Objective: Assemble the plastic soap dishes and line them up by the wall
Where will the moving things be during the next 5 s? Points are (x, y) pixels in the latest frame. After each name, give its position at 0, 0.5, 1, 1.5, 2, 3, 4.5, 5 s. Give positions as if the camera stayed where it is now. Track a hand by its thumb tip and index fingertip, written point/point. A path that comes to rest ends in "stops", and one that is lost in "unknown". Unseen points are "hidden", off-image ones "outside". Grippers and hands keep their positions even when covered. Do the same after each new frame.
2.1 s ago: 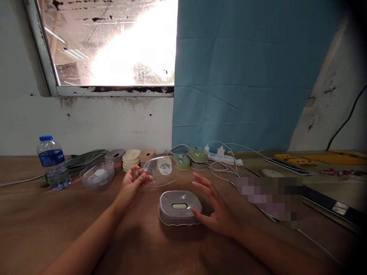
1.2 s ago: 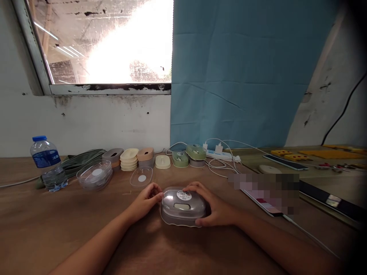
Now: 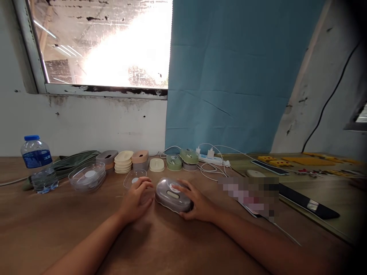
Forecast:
grey soap dish with cream base: (174, 197) (171, 156) (175, 157) stops
clear lid with round sticker: (174, 192) (171, 152) (175, 153) stops
cream soap dish base: (157, 164) (157, 164) (157, 164) (156, 177) (165, 200) (165, 207) hidden hidden
pink slotted soap dish tray: (140, 157) (140, 157) (140, 157) (140, 157) (140, 157) (162, 182) (169, 199) (169, 200)
clear lid with round sticker: (135, 180) (135, 180) (135, 180) (118, 180) (115, 182) (115, 182) (115, 182) (124, 176)
left hand: (150, 197)/(154, 190) (142, 191)/(145, 191) (139, 191)/(148, 180) (123, 189)/(131, 184) (142, 209)/(159, 199) (138, 183)/(137, 176) (139, 192)/(148, 184) (133, 179)/(135, 176)
right hand: (182, 216)/(173, 188) (169, 164)/(168, 153) (160, 164)/(160, 159) (166, 186)/(163, 184) (162, 170)/(154, 164) (181, 193)/(174, 191) (186, 215)/(179, 197) (187, 216)/(181, 197)

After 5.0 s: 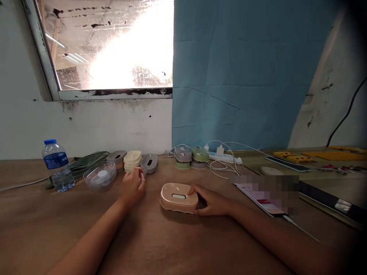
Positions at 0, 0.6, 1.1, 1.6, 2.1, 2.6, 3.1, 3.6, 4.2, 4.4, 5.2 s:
pink slotted soap dish tray: (179, 198) (179, 199) (180, 197) (181, 197) (182, 197) (174, 199) (165, 168) (166, 165) (167, 163) stops
clear lid with round sticker: (134, 175) (172, 188) (178, 189) (181, 190) (182, 191) (174, 191) (165, 163) (167, 158) stops
grey slotted soap dish tray: (149, 162) (149, 162) (149, 162) (149, 162) (149, 162) (149, 162) (149, 162) (145, 162) (156, 160) (181, 177) (200, 182)
left hand: (143, 178)/(144, 175) (155, 177)/(153, 180) (161, 182)/(164, 180) (167, 192)/(168, 182) (169, 200)/(169, 182) (153, 188)/(155, 183) (146, 183)/(148, 183) (142, 182)/(144, 183) (137, 180)/(139, 181) (139, 179)/(141, 177) (136, 159)/(135, 158)
right hand: (198, 214)/(191, 195) (193, 215)/(183, 186) (193, 209)/(189, 187) (194, 206)/(193, 190) (196, 206)/(194, 189) (192, 211)/(180, 195) (170, 174)/(166, 165) (151, 169)/(151, 162) (165, 174)/(160, 166) (192, 193)/(184, 184) (200, 194)/(205, 190)

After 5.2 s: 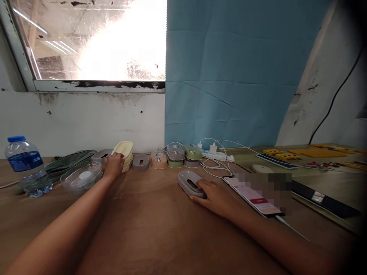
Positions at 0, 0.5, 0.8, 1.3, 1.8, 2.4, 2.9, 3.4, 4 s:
grey slotted soap dish tray: (192, 184) (192, 174) (179, 189) (165, 205) (167, 208) stops
cream soap dish base: (122, 150) (166, 207) (166, 209) (166, 221) (168, 225) hidden hidden hidden hidden
left hand: (124, 159)/(124, 157) (146, 218)/(152, 217) (145, 222)/(147, 202) (147, 231)/(153, 202) (148, 226)/(156, 210) (146, 226)/(156, 215) (127, 178)/(131, 169) (90, 177)/(97, 169) unknown
right hand: (192, 196)/(198, 191) (200, 179)/(201, 177) (194, 197)/(193, 191) (187, 222)/(176, 203) (192, 228)/(178, 205) (191, 229)/(178, 208) (192, 230)/(179, 210) (191, 228)/(179, 209) (187, 214)/(175, 197)

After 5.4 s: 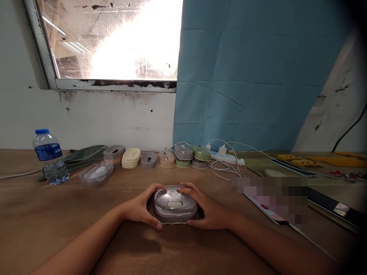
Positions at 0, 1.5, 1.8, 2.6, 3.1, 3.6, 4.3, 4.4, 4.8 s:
grey slotted soap dish tray: (175, 207) (163, 154) (164, 154) (167, 153) stops
clear lid with round sticker: (175, 199) (162, 151) (164, 150) (168, 149) stops
cream soap dish base: (131, 154) (131, 154) (131, 154) (129, 151) (158, 200) (166, 206) (168, 213) (168, 213) (174, 212)
grey slotted soap dish tray: (149, 159) (149, 159) (149, 159) (149, 159) (149, 159) (147, 158) (165, 193) (165, 199) (169, 197)
left hand: (158, 226)/(165, 189) (142, 179)/(139, 173) (140, 179)/(138, 173) (120, 171)/(118, 168) (151, 190)/(152, 194) (156, 216)/(162, 202) (154, 188)/(151, 170) (158, 196)/(157, 174) (161, 222)/(165, 185)
right hand: (190, 224)/(179, 191) (158, 156)/(160, 147) (160, 155)/(164, 147) (136, 162)/(135, 159) (169, 179)/(162, 180) (146, 167)/(147, 163) (186, 201)/(176, 198) (188, 202)/(178, 202) (194, 203)/(183, 193)

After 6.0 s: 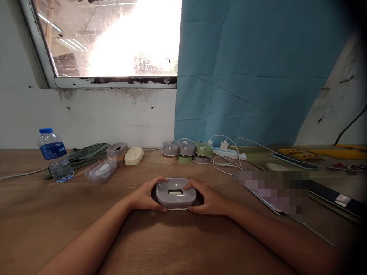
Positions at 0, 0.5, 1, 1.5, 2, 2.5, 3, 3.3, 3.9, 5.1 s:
clear lid with round sticker: (102, 170) (102, 170) (102, 170) (102, 170) (101, 166) (125, 148) (167, 174) (172, 189) (176, 184) (178, 184)
left hand: (165, 213)/(167, 182) (161, 216)/(168, 184) (164, 217)/(170, 187) (157, 192)/(161, 177) (107, 170)/(108, 165) (119, 157)/(121, 149) (156, 172)/(159, 166) (165, 180)/(164, 169) (167, 190)/(165, 172) (164, 185)/(166, 177)
right hand: (191, 210)/(185, 190) (188, 217)/(185, 195) (190, 217)/(184, 194) (194, 215)/(184, 194) (195, 214)/(184, 196) (194, 214)/(185, 194) (196, 200)/(186, 185) (193, 201)/(181, 189) (190, 198)/(183, 185) (196, 204)/(185, 183)

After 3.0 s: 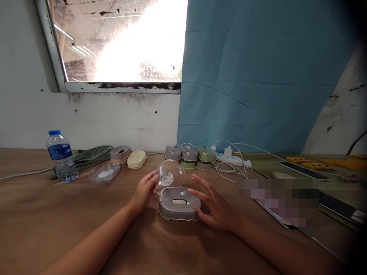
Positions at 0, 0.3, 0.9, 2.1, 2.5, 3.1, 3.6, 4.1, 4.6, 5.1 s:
grey slotted soap dish tray: (179, 204) (178, 205) (180, 197) (181, 197) (176, 201) (150, 178) (155, 160) stops
clear lid with round sticker: (170, 179) (174, 195) (178, 190) (181, 190) (176, 193) (151, 172) (155, 156) stops
cream soap dish base: (136, 158) (136, 158) (136, 158) (136, 158) (136, 158) (136, 158) (136, 158) (135, 158) (133, 164) (178, 211)
left hand: (159, 176)/(162, 170) (167, 185)/(166, 174) (169, 196)/(167, 177) (166, 190)/(168, 181) (160, 185)/(168, 184) (136, 174)/(134, 167) (133, 175)/(131, 171) (130, 173)/(127, 170) (127, 171)/(125, 167) (116, 170)/(112, 165)
right hand: (198, 207)/(188, 191) (195, 208)/(183, 195) (193, 204)/(186, 191) (199, 212)/(188, 189) (191, 212)/(181, 197) (155, 196)/(150, 176) (153, 171)/(154, 158) (136, 167)/(137, 162) (143, 177)/(140, 176) (197, 204)/(193, 210)

